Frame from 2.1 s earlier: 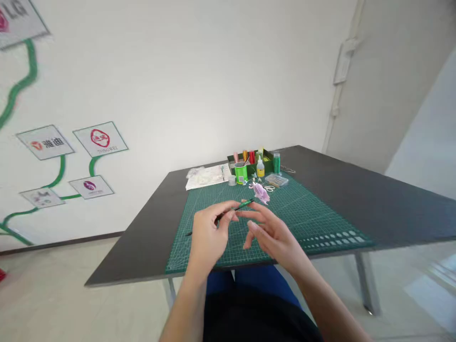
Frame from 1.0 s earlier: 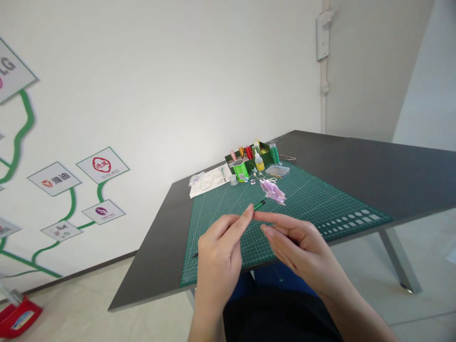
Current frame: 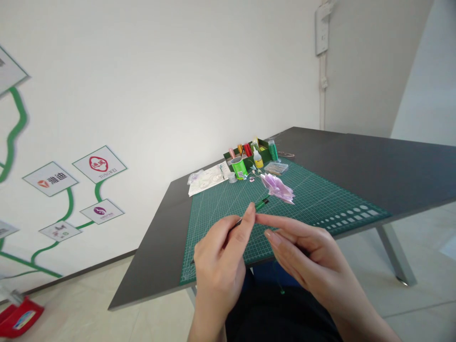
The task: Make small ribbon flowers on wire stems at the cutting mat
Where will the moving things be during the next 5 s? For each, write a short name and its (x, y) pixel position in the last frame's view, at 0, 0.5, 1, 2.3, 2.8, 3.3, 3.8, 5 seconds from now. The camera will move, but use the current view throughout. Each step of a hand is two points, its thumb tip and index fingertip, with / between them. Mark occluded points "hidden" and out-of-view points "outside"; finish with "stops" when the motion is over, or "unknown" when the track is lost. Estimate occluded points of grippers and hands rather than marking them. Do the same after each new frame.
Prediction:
lilac ribbon flower on a dark stem wrapped in green thread: (259, 204) (263, 203) (263, 205) (247, 212) (238, 215) (240, 215) (247, 219) (248, 221)
left hand: (239, 232)/(256, 209) (241, 231)/(259, 206) (244, 232)/(260, 212) (231, 230)/(242, 212) (225, 229)/(235, 216) (228, 228)/(237, 218) (234, 228)/(245, 221) (236, 229)/(248, 222)
right hand: (266, 233)/(244, 218) (265, 232)/(245, 218) (268, 232)/(247, 222) (266, 239)/(250, 227) (270, 266)/(261, 271) unknown

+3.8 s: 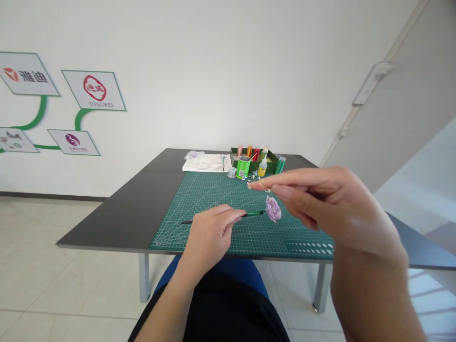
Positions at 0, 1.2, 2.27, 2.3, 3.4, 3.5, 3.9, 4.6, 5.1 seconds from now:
lilac ribbon flower on a dark stem wrapped in green thread: (252, 215) (257, 217) (248, 206) (248, 206) (249, 204) (249, 204) (252, 205) (251, 205) (246, 186)
left hand: (235, 217)/(248, 215) (242, 219)/(255, 218) (234, 211)/(243, 211) (234, 211)/(243, 211) (235, 208)/(247, 207) (236, 208)/(248, 206) (238, 210)/(249, 208) (236, 211)/(250, 208) (231, 191)/(243, 188)
right hand: (270, 191)/(255, 188) (249, 164)/(240, 168) (247, 227)/(239, 233) (248, 229)/(239, 235) (260, 245)/(245, 235) (267, 244)/(252, 229) (286, 230)/(283, 216) (249, 219)/(240, 212) (255, 245)/(242, 244)

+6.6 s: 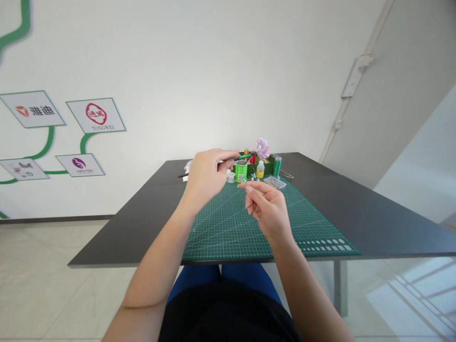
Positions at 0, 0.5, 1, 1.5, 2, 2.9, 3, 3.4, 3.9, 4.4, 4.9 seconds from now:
lilac ribbon flower on a dark stem wrapped in green thread: (244, 157) (244, 151) (252, 164) (253, 183) (246, 195) (243, 212) (247, 212) (250, 216) (251, 215) (250, 214) (247, 212)
left hand: (230, 161)/(243, 157) (228, 157)/(240, 154) (234, 168)/(248, 164) (235, 185)/(250, 183) (234, 199)/(243, 198) (233, 214)/(245, 214) (233, 215)/(246, 215) (236, 217)/(246, 217) (238, 216)/(247, 218) (238, 216)/(247, 218) (234, 214)/(242, 215)
right hand: (245, 186)/(239, 187) (243, 227)/(239, 230) (250, 195)/(247, 175) (254, 204)/(239, 196) (254, 226)/(239, 221) (265, 217)/(252, 213) (262, 213)/(251, 208) (250, 186)/(241, 184) (242, 178)/(233, 182) (241, 190)/(233, 194) (243, 216)/(236, 217)

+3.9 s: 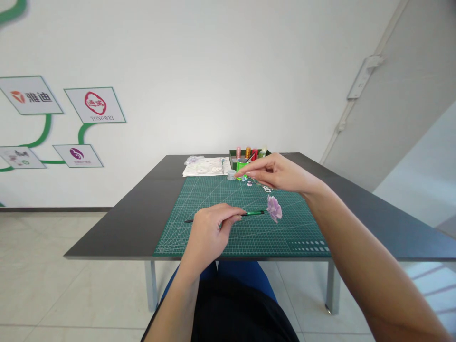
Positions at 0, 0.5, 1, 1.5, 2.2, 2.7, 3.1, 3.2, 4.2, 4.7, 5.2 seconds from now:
lilac ribbon flower on a dark stem wrapped in green thread: (252, 213) (252, 213) (248, 210) (247, 207) (247, 206) (244, 202) (243, 203) (241, 201) (238, 200) (241, 205) (244, 209)
left hand: (239, 214)/(248, 216) (239, 214)/(248, 216) (235, 212)/(243, 213) (233, 210)/(242, 209) (233, 209)/(244, 208) (230, 206)/(241, 204) (228, 208)/(239, 205) (226, 208)/(238, 204) (225, 206)/(235, 203) (228, 210)/(235, 209) (230, 212)/(239, 213)
right hand: (246, 175)/(235, 179) (242, 187)/(234, 191) (244, 214)/(236, 214) (249, 231)/(239, 236) (246, 230)/(236, 226) (257, 220)/(254, 211) (238, 224)/(233, 207) (240, 223)/(232, 211) (255, 255)/(237, 251) (260, 236)/(240, 233) (253, 195)/(238, 198)

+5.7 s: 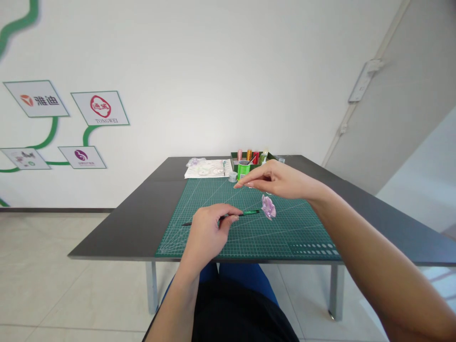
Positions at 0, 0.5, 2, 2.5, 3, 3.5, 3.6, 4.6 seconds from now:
lilac ribbon flower on a dark stem wrapped in green thread: (249, 213) (251, 215) (247, 209) (252, 212) (247, 211) (244, 206) (243, 205) (241, 203)
left hand: (234, 214)/(244, 216) (237, 215)/(245, 218) (232, 213)/(243, 213) (236, 217)/(250, 214) (231, 216)/(243, 214) (230, 210)/(239, 210) (229, 210)/(239, 209) (229, 209)/(235, 206)
right hand: (247, 186)/(235, 191) (245, 198)/(237, 203) (258, 222)/(253, 222) (251, 236)/(242, 213) (251, 240)/(237, 225) (255, 244)/(239, 238) (256, 246)/(240, 239) (265, 250)/(252, 259)

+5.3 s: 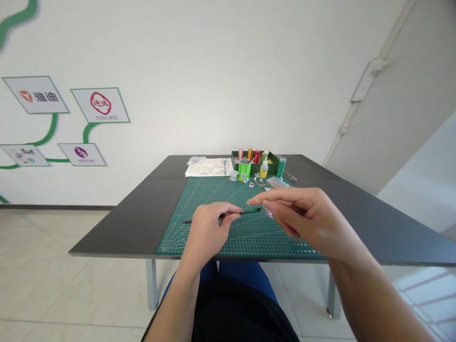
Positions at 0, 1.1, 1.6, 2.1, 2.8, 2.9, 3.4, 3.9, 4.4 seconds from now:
lilac ribbon flower on a dark stem wrapped in green thread: (249, 212) (254, 213) (248, 207) (248, 205) (248, 203) (249, 204) (244, 202) stops
left hand: (236, 212)/(244, 214) (239, 215)/(247, 217) (234, 211)/(242, 211) (235, 208)/(244, 207) (235, 209)/(244, 207) (235, 209)/(245, 207) (231, 207)/(241, 206) (231, 208)/(240, 207) (230, 208)/(237, 204)
right hand: (262, 204)/(250, 205) (248, 204)/(241, 209) (249, 230)/(241, 237) (252, 229)/(240, 230) (259, 222)/(253, 211) (254, 229)/(247, 207) (247, 240)/(238, 220) (259, 253)/(242, 240) (265, 259)/(246, 252)

